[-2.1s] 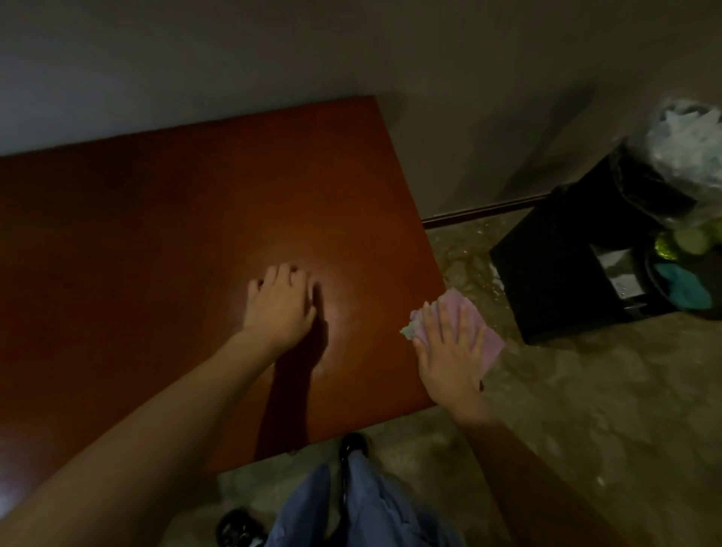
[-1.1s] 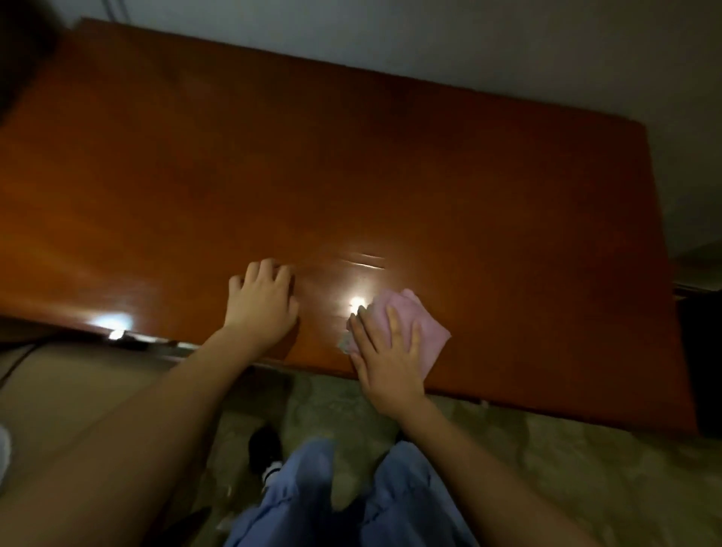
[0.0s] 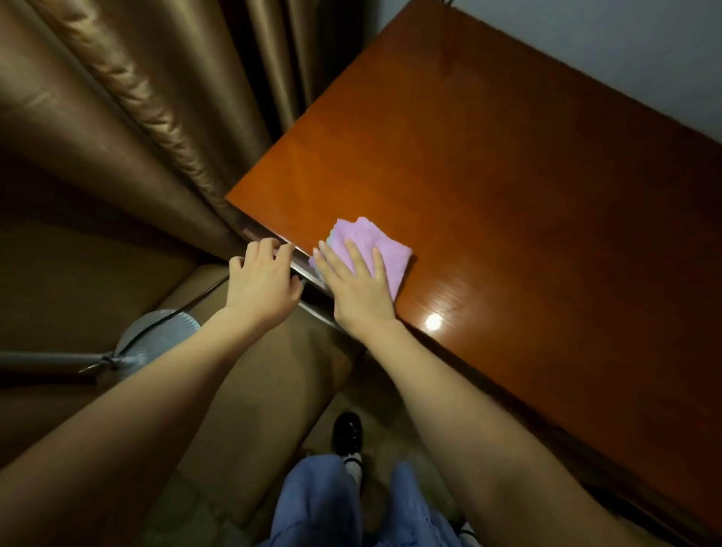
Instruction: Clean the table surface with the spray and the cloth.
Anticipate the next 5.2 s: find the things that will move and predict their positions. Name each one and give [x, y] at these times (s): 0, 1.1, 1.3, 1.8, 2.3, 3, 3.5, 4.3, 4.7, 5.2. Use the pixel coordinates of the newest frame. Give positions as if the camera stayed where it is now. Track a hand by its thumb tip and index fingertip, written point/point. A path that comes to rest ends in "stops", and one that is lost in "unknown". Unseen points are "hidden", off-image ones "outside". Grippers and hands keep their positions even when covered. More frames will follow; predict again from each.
pink cloth: [364, 258] outside outside outside outside outside outside outside outside outside
left hand: [294, 274]/[290, 243] outside outside outside outside outside outside outside outside outside
right hand: [340, 285]/[317, 242] outside outside outside outside outside outside outside outside outside

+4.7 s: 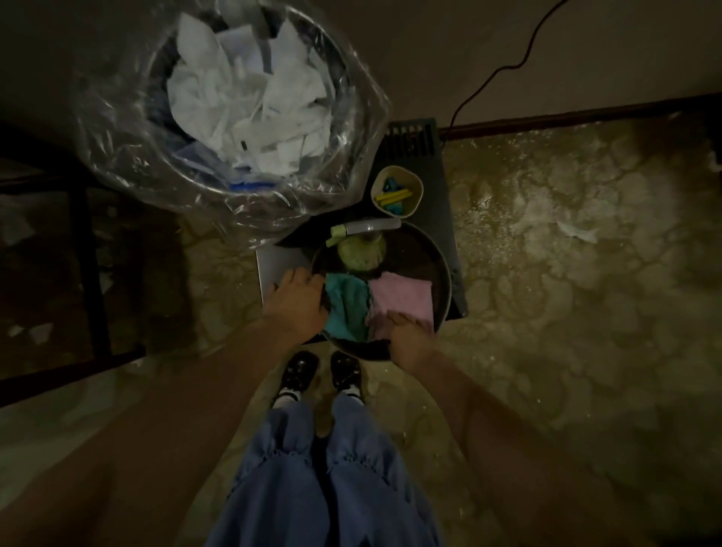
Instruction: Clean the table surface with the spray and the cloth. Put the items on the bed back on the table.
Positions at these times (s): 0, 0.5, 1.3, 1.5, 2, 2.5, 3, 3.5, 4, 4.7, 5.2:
pink cloth: [400, 305] [403, 369] hidden hidden hidden hidden hidden hidden hidden hidden hidden
left hand: [325, 299]/[319, 273] [127, 327]/[87, 276] outside outside outside outside outside outside outside unknown
right hand: [389, 339]/[379, 316] [239, 271]/[239, 264] outside outside outside outside outside outside outside unknown

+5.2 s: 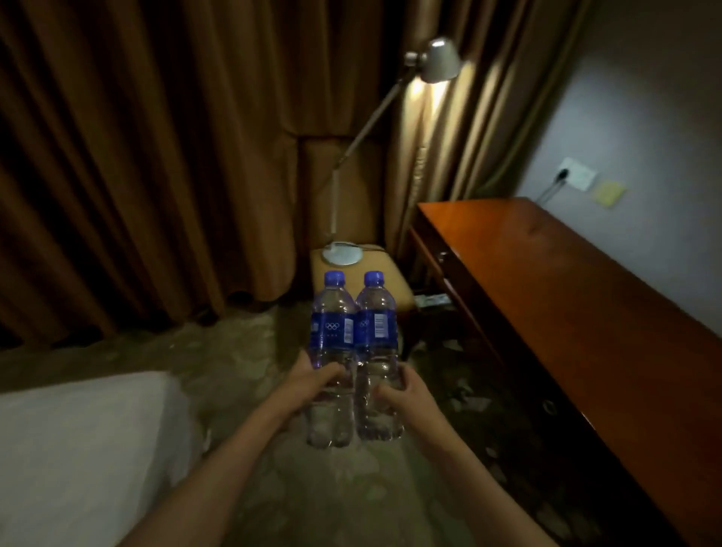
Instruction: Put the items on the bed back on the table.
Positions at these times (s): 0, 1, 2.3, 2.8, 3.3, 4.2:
water bottle with blue label: [332, 359] [515, 237] [515, 210] [525, 222] [558, 219] [578, 219]
water bottle with blue label: [378, 355] [549, 256] [538, 237] [547, 245] [578, 238] [594, 230]
left hand: [355, 369]/[339, 348] [531, 240]/[526, 234] [517, 217]/[521, 205] [522, 228]/[527, 222] [552, 227]/[557, 218] [563, 228]/[566, 219]
right hand: [365, 391]/[375, 363] [531, 251]/[536, 260] [523, 233]/[541, 232] [529, 239]/[543, 242] [556, 234]/[572, 240] [572, 233]/[594, 238]

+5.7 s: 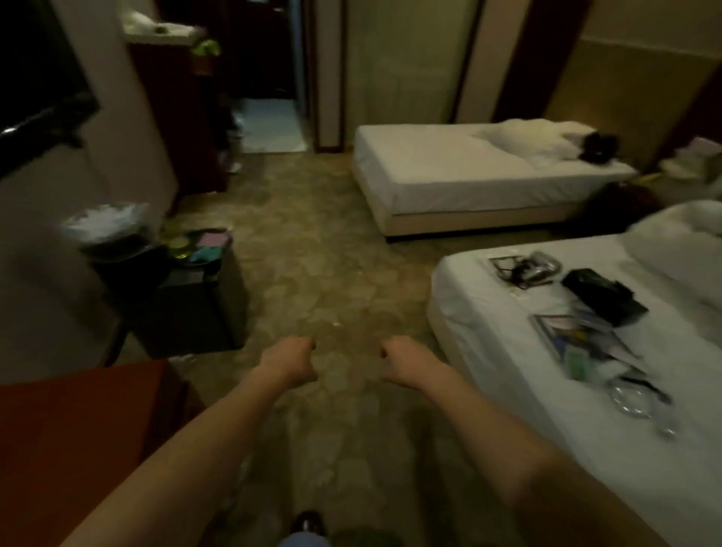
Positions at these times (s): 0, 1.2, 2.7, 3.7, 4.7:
silver hair dryer: [539, 266] [539, 266] [546, 263] [563, 264] [636, 463]
clear plastic comb: hidden hidden hidden [527, 247] [612, 410]
left hand: [316, 369]/[313, 341] [477, 243]/[477, 235] [508, 259]/[503, 258] [526, 246]/[528, 241] [673, 428]/[669, 424]
right hand: [377, 371]/[383, 359] [508, 280]/[518, 283] [515, 260]/[545, 276] [539, 269]/[555, 280] [551, 422]/[545, 437]

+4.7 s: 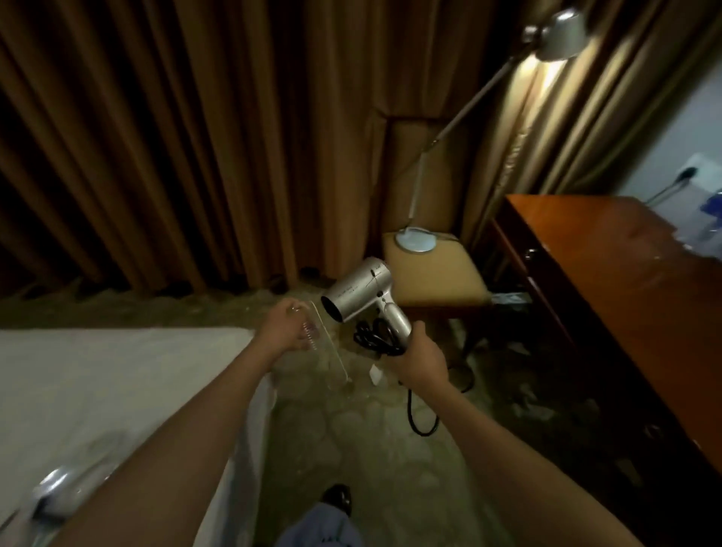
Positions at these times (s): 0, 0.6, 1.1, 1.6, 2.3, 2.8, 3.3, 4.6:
silver hair dryer: [370, 293] [520, 210] [614, 205] [636, 193] [643, 186] [638, 192] stops
clear plastic comb: [327, 344] [472, 233] [563, 215] [598, 202] [605, 199] [607, 207] [605, 207] [631, 206]
left hand: [305, 311]/[311, 310] [468, 206]/[472, 206] [563, 192]/[562, 195] [593, 187]/[593, 189] [595, 191]/[597, 198] [598, 200]/[595, 203] [597, 203]/[589, 202] [615, 207]/[614, 206]
right hand: [383, 355]/[405, 338] [511, 268]/[534, 256] [595, 254]/[618, 248] [627, 233]/[643, 230] [639, 212]/[654, 212] [634, 216]/[647, 216] [633, 210]/[647, 200] [638, 216]/[636, 218]

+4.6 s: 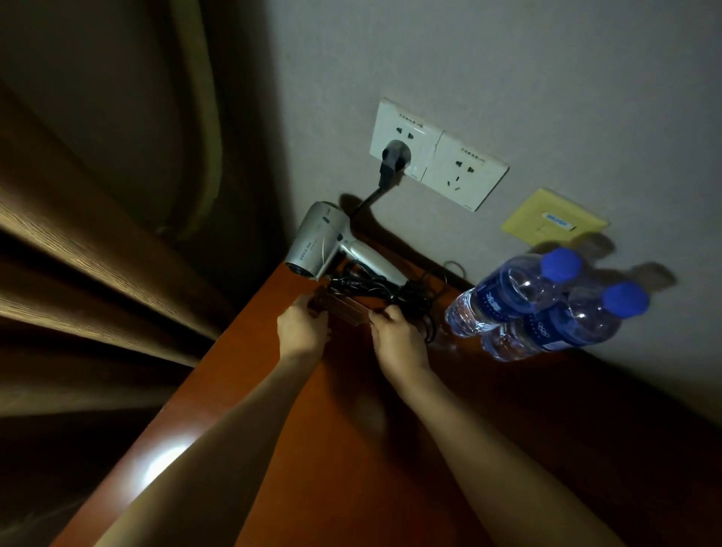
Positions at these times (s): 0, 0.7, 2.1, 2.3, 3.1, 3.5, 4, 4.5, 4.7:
clear plastic comb: [347, 309] [362, 325] hidden hidden hidden hidden hidden hidden hidden
left hand: [319, 311]/[314, 292] [351, 391]/[352, 401] unknown
right hand: [374, 321]/[369, 306] [465, 424]/[453, 407] unknown

